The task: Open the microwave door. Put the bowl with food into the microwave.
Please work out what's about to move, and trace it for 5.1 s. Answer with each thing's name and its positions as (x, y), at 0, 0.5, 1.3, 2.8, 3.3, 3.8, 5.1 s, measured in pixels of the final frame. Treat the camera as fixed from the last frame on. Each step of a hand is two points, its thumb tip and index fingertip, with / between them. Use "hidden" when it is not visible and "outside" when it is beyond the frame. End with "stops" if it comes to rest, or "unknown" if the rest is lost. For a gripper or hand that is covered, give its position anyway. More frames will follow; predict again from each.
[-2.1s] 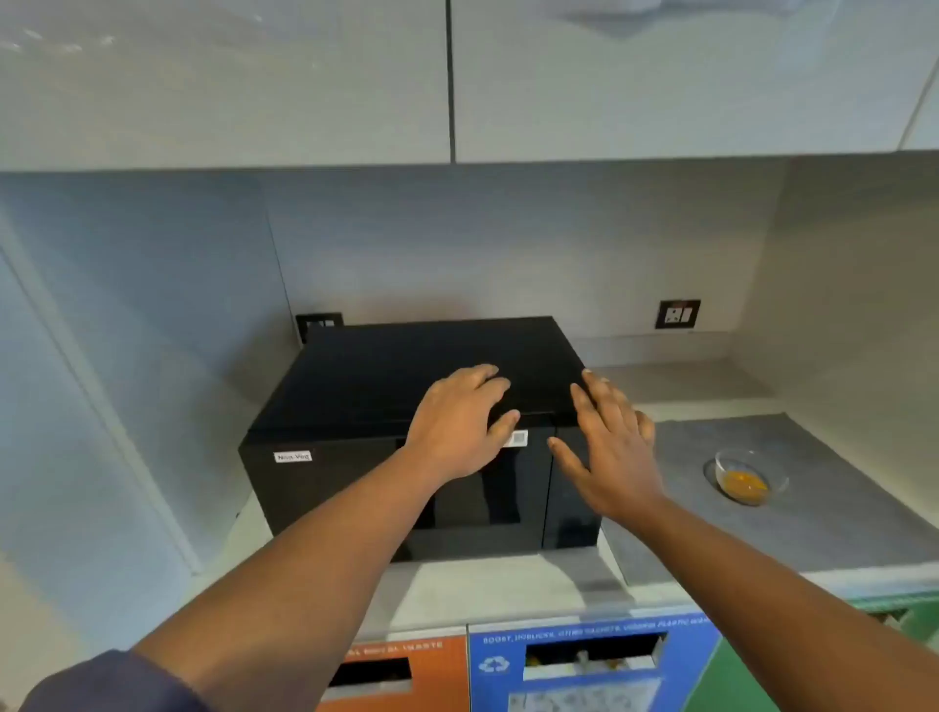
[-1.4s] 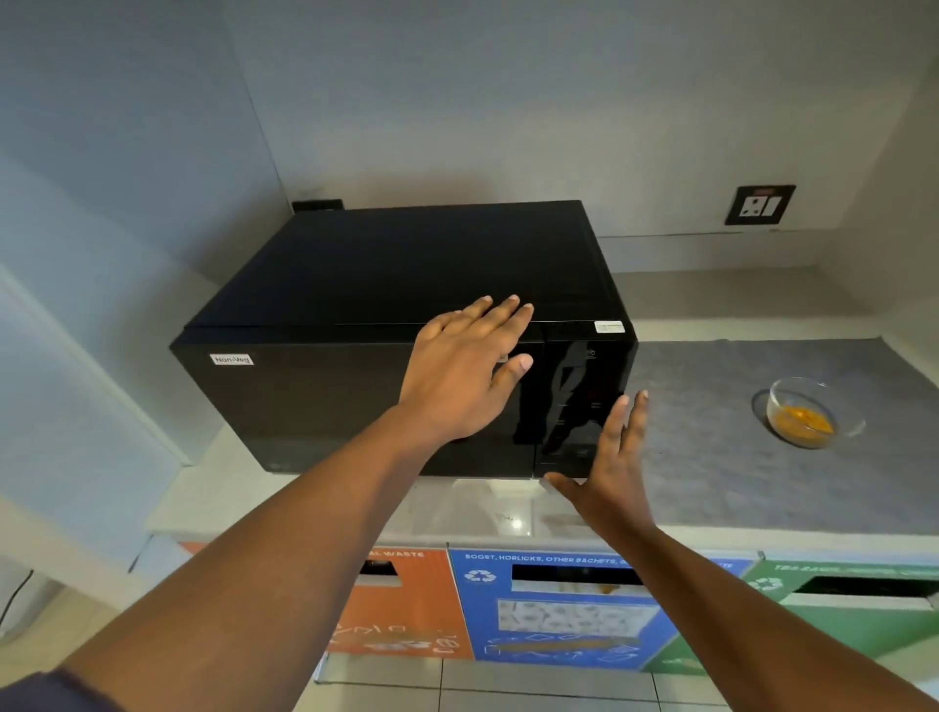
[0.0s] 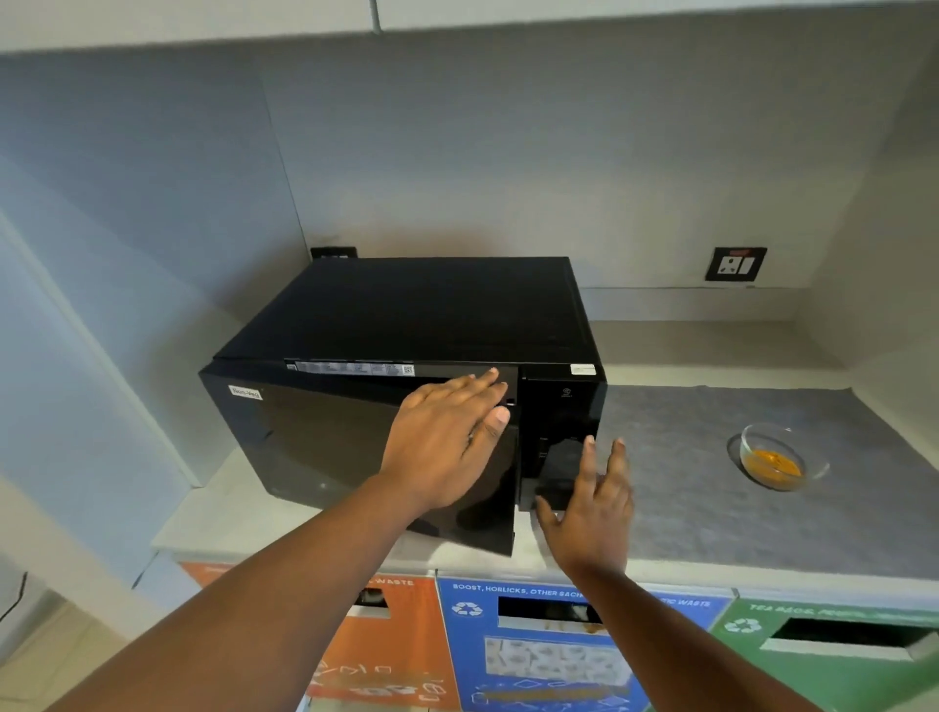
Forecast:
black microwave door: (370, 448) (366, 476) (323, 547) (155, 579) (139, 535) stops
glass bowl with orange food: (778, 460) (778, 460) (778, 460) (778, 460) (778, 460) (778, 460) (760, 476)
left hand: (501, 407)/(503, 384) (471, 425)/(437, 367) (290, 451)/(231, 392) (223, 467)/(217, 387) (480, 459)/(486, 387) (753, 440)/(738, 385) (731, 447)/(758, 457)
right hand: (532, 503)/(592, 436) (511, 419)/(508, 354) (485, 414)/(493, 343) (482, 423)/(499, 349) (594, 448)/(630, 385) (814, 446)/(852, 413) (811, 474)/(783, 467)

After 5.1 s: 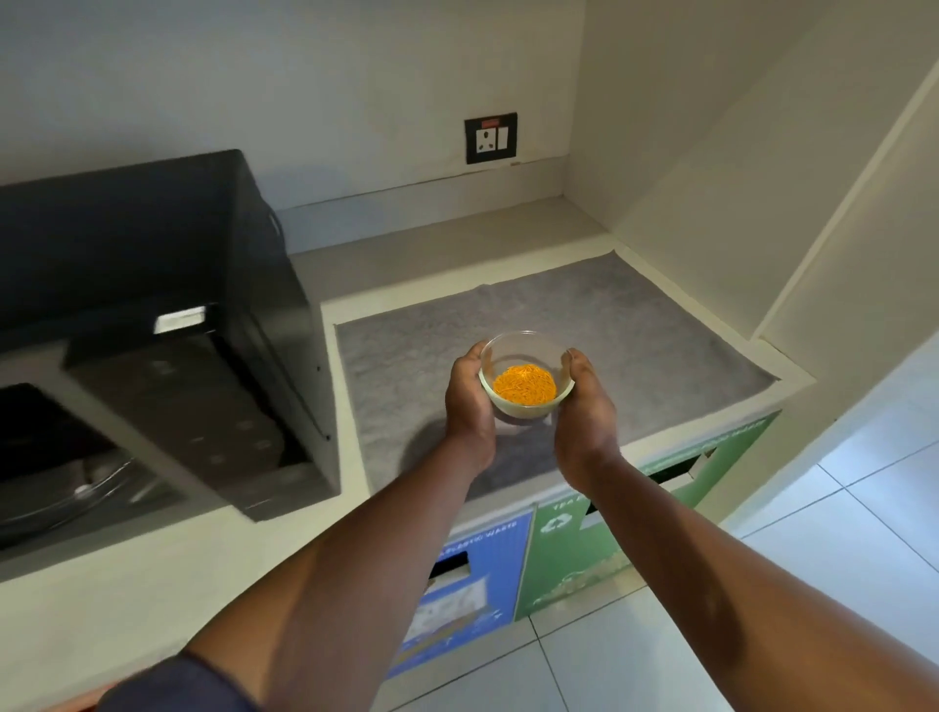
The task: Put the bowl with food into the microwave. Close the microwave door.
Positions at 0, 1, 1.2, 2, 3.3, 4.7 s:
glass bowl with orange food: (525, 376) (4, 614) (1, 542) (8, 428) outside outside
left hand: (487, 353)/(517, 356) outside outside outside outside outside
right hand: (569, 358)/(550, 357) (57, 584)/(19, 585) (45, 503)/(39, 503) (32, 388)/(9, 401) outside (30, 389)/(60, 336)

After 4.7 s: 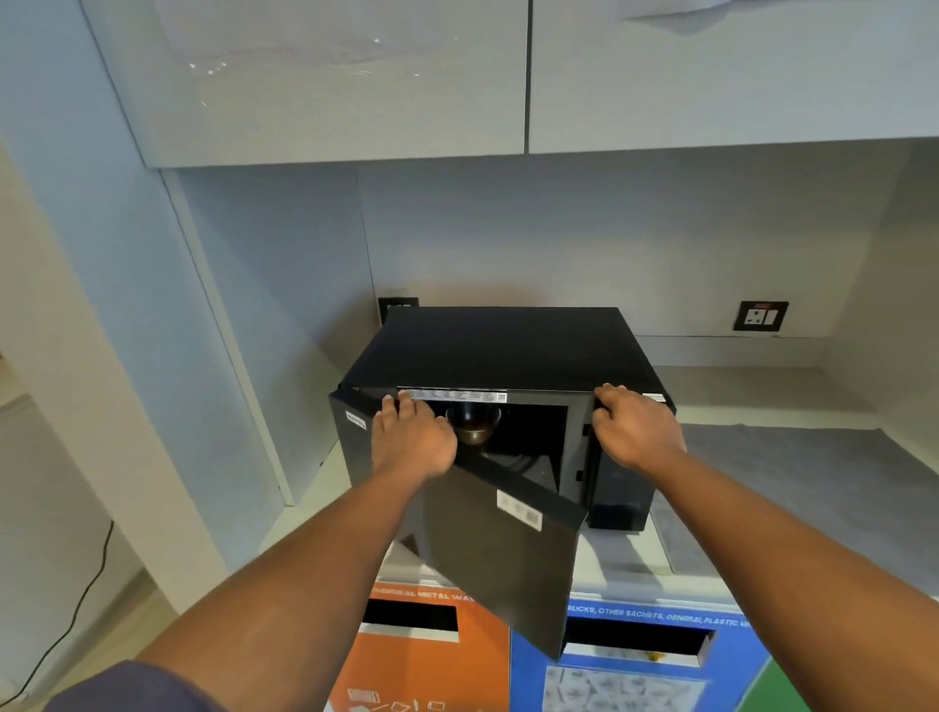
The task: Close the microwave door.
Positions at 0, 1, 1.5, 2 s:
black microwave door: (452, 514) (461, 457) stops
left hand: (436, 414)/(415, 396) (553, 412)/(550, 379) (551, 405)/(551, 372) (550, 407)/(547, 367)

